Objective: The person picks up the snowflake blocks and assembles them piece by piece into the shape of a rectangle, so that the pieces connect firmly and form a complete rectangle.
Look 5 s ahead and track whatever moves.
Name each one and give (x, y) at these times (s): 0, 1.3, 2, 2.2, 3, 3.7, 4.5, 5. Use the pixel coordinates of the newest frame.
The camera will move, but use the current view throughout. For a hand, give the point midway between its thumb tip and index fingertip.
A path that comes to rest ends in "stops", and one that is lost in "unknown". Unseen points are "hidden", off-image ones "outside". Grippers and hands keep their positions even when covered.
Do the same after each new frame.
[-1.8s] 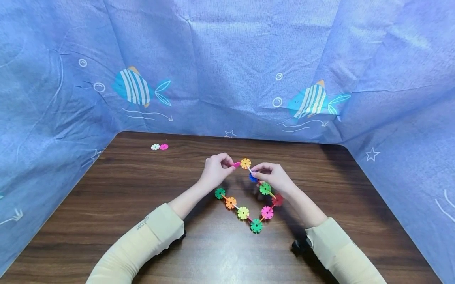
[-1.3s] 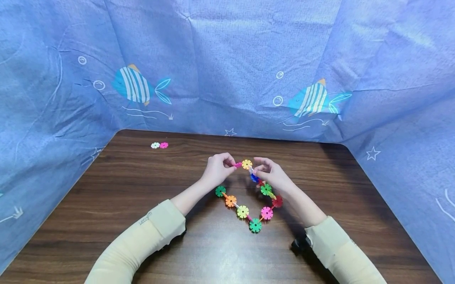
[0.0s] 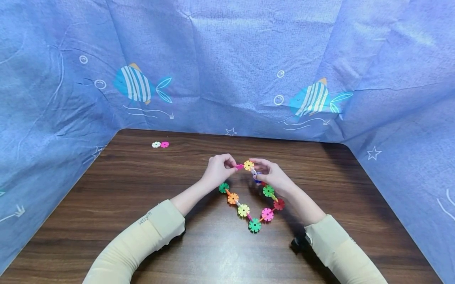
multicolored snowflake block assembly: (252, 197) (239, 200) (237, 199) stops

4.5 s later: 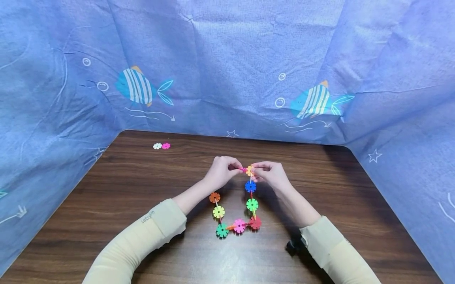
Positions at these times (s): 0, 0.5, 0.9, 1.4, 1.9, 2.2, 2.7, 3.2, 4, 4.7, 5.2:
magenta snowflake block: (245, 170) (244, 169) (244, 173) (240, 172) (248, 174) stops
pink snowflake block: (166, 146) (166, 146) (166, 146) (166, 146) (166, 146) (166, 146) (166, 147) (167, 150) (174, 157) (199, 154) (217, 159)
left hand: (244, 171) (246, 171) (246, 174) (240, 171) (207, 156) (186, 149) (169, 150) (168, 152) (174, 158) (198, 151) (215, 156)
right hand: (252, 169) (251, 169) (250, 172) (249, 170) (255, 172) (257, 174) (260, 176) (259, 176) (259, 176) stops

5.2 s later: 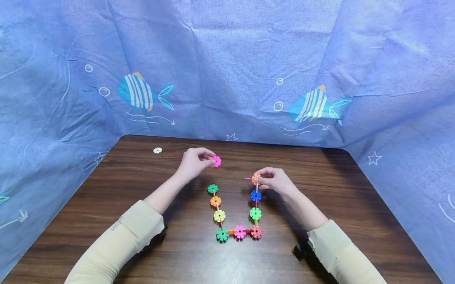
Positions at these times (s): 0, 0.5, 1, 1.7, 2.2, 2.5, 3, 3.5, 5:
pink snowflake block: (216, 162) (233, 171) (238, 176) (240, 176) (242, 176) (240, 176) (243, 176) stops
left hand: (214, 159) (232, 170) (237, 175) (240, 174) (240, 175) (239, 174) (214, 162) (182, 151) (160, 156)

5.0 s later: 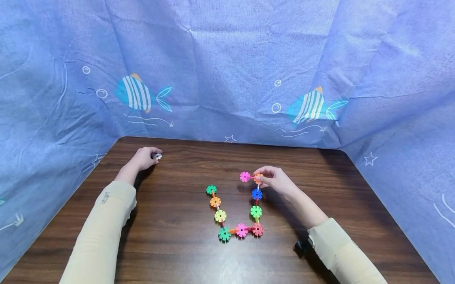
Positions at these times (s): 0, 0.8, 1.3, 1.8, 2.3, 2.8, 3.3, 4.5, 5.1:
white snowflake block: (157, 156) (162, 161) (180, 157) (208, 160) (226, 168) (237, 175) (239, 176) stops
left hand: (159, 157) (160, 162) (179, 156) (207, 159) (224, 167) (235, 175) (237, 176) (229, 173) (215, 187)

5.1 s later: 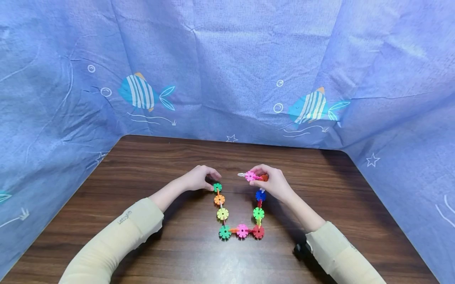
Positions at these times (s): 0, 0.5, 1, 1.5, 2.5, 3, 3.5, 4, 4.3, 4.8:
multicolored snowflake block assembly: (241, 207) (241, 206) (241, 201) (241, 197) (239, 197) (240, 198) (243, 197) (246, 198) (245, 197) (238, 186)
magenta snowflake block: (258, 177) (258, 177) (258, 177) (257, 174) (253, 175) (252, 174) (254, 173) (255, 172) (256, 172) (246, 163)
pink snowflake block: (251, 177) (250, 176) (250, 175) (250, 172) (246, 173) (246, 172) (246, 173) (248, 173) (248, 170) (238, 163)
white snowflake block: (242, 175) (242, 174) (242, 174) (240, 170) (238, 171) (237, 173) (239, 172) (240, 172) (241, 171) (230, 164)
left hand: (217, 185) (219, 185) (222, 173) (226, 169) (229, 168) (230, 169) (232, 169) (234, 169) (232, 168) (222, 161)
right hand: (251, 178) (249, 178) (249, 177) (249, 174) (244, 174) (241, 175) (243, 174) (244, 174) (245, 169) (260, 173)

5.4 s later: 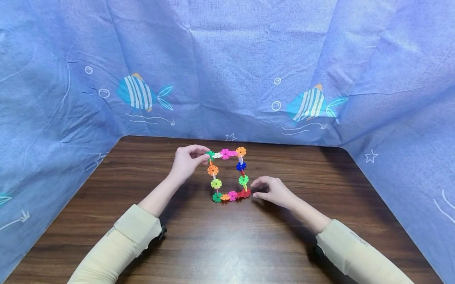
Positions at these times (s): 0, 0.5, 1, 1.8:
magenta snowflake block: (233, 153) (230, 152) (225, 151) (220, 163)
pink snowflake block: (225, 154) (222, 153) (218, 155) (217, 168)
white snowflake block: (218, 155) (215, 155) (212, 158) (214, 175)
left hand: (209, 154) (206, 154) (203, 159) (209, 182)
right hand: (253, 192) (249, 193) (254, 186) (262, 178)

